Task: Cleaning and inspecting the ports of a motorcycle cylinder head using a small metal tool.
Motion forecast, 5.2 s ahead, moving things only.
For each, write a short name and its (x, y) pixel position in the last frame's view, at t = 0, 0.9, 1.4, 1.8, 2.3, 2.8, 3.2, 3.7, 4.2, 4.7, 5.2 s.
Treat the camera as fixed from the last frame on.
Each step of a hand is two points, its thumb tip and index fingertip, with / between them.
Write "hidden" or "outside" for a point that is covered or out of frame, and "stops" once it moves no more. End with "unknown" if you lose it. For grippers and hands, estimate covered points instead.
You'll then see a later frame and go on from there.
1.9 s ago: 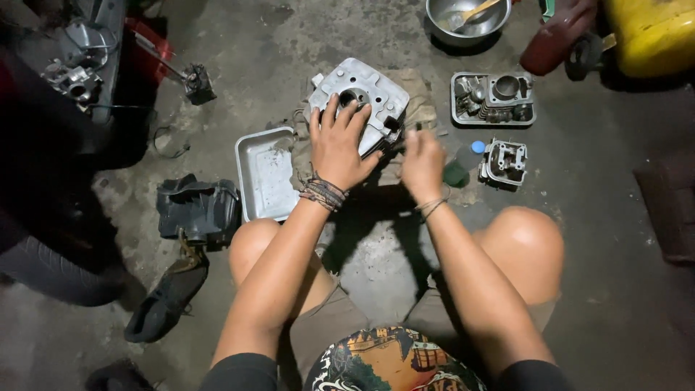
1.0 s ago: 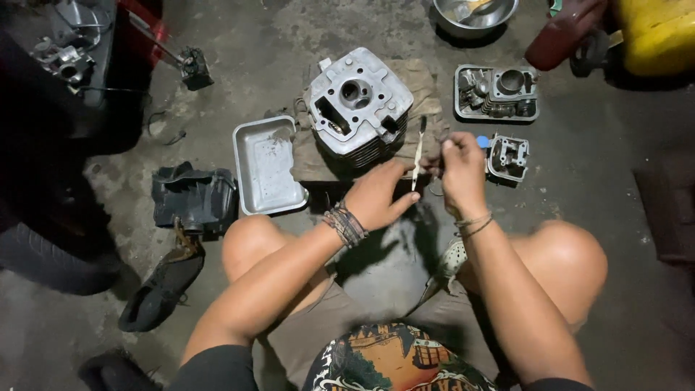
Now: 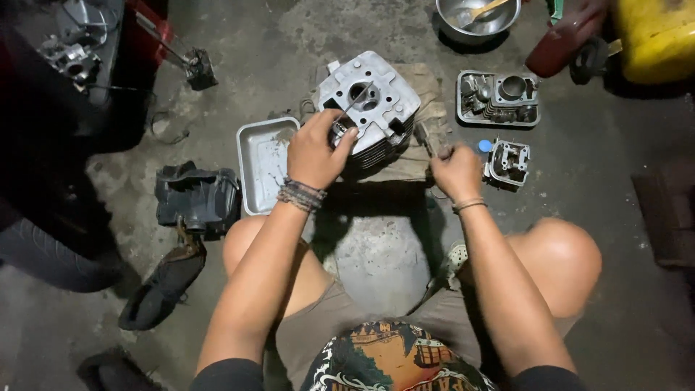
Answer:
white toothbrush: (427, 142) (404, 133) (399, 134) (399, 135) (404, 150) (409, 143) (406, 140) (406, 151) (419, 141) (425, 137) (409, 163)
T-handle metal rod tool: (353, 103) (358, 104) (359, 103) (358, 103) (357, 104) (355, 106) (356, 104) (356, 105) (354, 104) (326, 109) (406, 194)
left hand: (355, 129)/(345, 116) (362, 124)/(349, 115) (362, 122)/(349, 115) (363, 122)/(348, 114) (362, 123)/(348, 115) (362, 123)/(348, 114) (359, 123)/(348, 115) (359, 124)/(348, 116) (359, 124)/(347, 115) (335, 118)/(352, 132) (420, 189)/(430, 218)
right hand: (437, 161)/(442, 161) (407, 154)/(403, 151) (400, 153)/(405, 159) (402, 157)/(403, 151) (417, 169)/(416, 157) (429, 156)/(423, 152) (419, 165)/(415, 147) (416, 161)/(411, 157) (435, 151)/(429, 146) (433, 156)/(426, 142) (415, 169)/(418, 151)

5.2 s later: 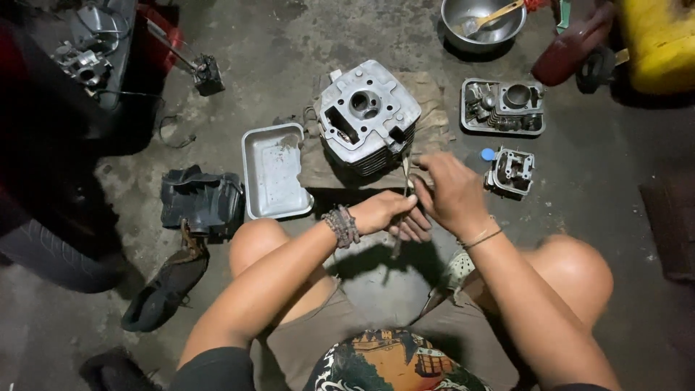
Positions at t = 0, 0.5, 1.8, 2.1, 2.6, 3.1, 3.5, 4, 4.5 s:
T-handle metal rod tool: (405, 202) (416, 182) (446, 172) (442, 180) (442, 177) (433, 194) (426, 199) (427, 185) (440, 182)
left hand: (419, 197)/(429, 226) (400, 183)/(406, 184) (383, 163)/(364, 112) stops
right hand: (413, 177)/(417, 159) (418, 159)/(413, 147) (412, 156)/(404, 148) (410, 159)/(403, 149) (404, 165)/(400, 155) (410, 165)/(406, 146) (402, 165)/(403, 140) (404, 159)/(406, 138) (413, 153)/(407, 141)

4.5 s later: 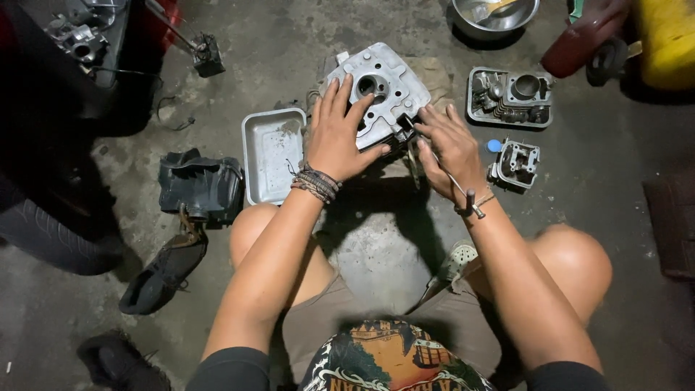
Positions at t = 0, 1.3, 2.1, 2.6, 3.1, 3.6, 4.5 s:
T-handle metal rod tool: (446, 172) (449, 179) (448, 180) (446, 182) (467, 182) (467, 192) (440, 167)
left hand: (388, 149)/(371, 97) (388, 150)/(371, 97) (389, 149)/(371, 96) (389, 148)/(372, 96) (388, 146)/(372, 97) (417, 160)/(416, 150) (386, 133)/(396, 135)
right hand: (419, 141)/(414, 128) (420, 141)/(415, 130) (421, 139)/(416, 130) (423, 136)/(419, 132) (446, 138)/(430, 117) (425, 165)/(426, 155) (492, 168)/(454, 175)

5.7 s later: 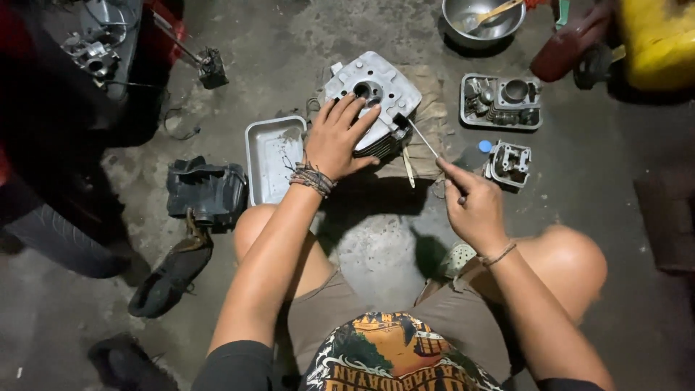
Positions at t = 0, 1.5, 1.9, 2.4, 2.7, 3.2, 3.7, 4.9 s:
T-handle metal rod tool: (435, 154) (432, 132) (428, 136) (431, 135) (434, 133) (428, 140) (432, 133) (425, 141)
left hand: (375, 164)/(379, 107) (431, 161)/(422, 146) (418, 149)/(409, 119) (420, 153)/(417, 121) stops
right hand: (447, 186)/(434, 161) (445, 153)/(438, 131) (439, 160)/(434, 137) (441, 156)/(434, 134) (447, 151)/(437, 132) (439, 159)/(433, 139) (443, 158)/(434, 135) (432, 164)/(427, 142)

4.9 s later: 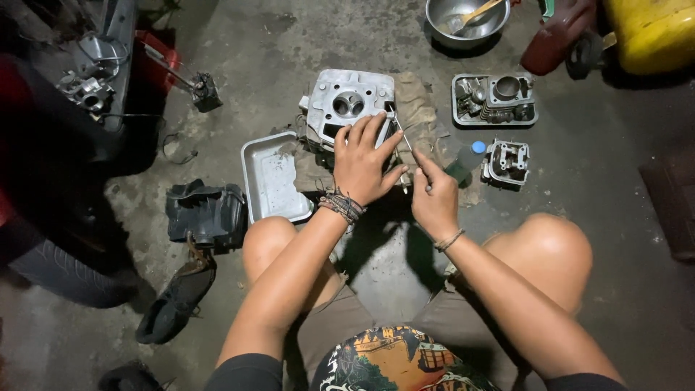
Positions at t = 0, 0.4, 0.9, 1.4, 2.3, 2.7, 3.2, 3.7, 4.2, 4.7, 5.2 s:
T-handle metal rod tool: (410, 149) (411, 148) (414, 145) (419, 144) (425, 139) (466, 121) (421, 134) (403, 154) stops
left hand: (406, 165)/(400, 134) (404, 165)/(400, 134) (404, 168)/(402, 134) (405, 168)/(402, 133) (393, 152)/(376, 114) (382, 156)/(376, 117) (364, 161)/(363, 121) (373, 153)/(364, 120) (385, 139)/(364, 123) (384, 140)/(361, 116) (384, 140)/(362, 122)
right hand: (419, 172)/(412, 150) (420, 171)/(414, 149) (427, 164)/(420, 143) (432, 157)/(422, 140) (454, 152)/(431, 141) (465, 111)/(452, 101) (421, 153)/(412, 126) (411, 167)/(387, 136) (407, 170)/(385, 136) (410, 169)/(386, 132) (404, 169)/(383, 134)

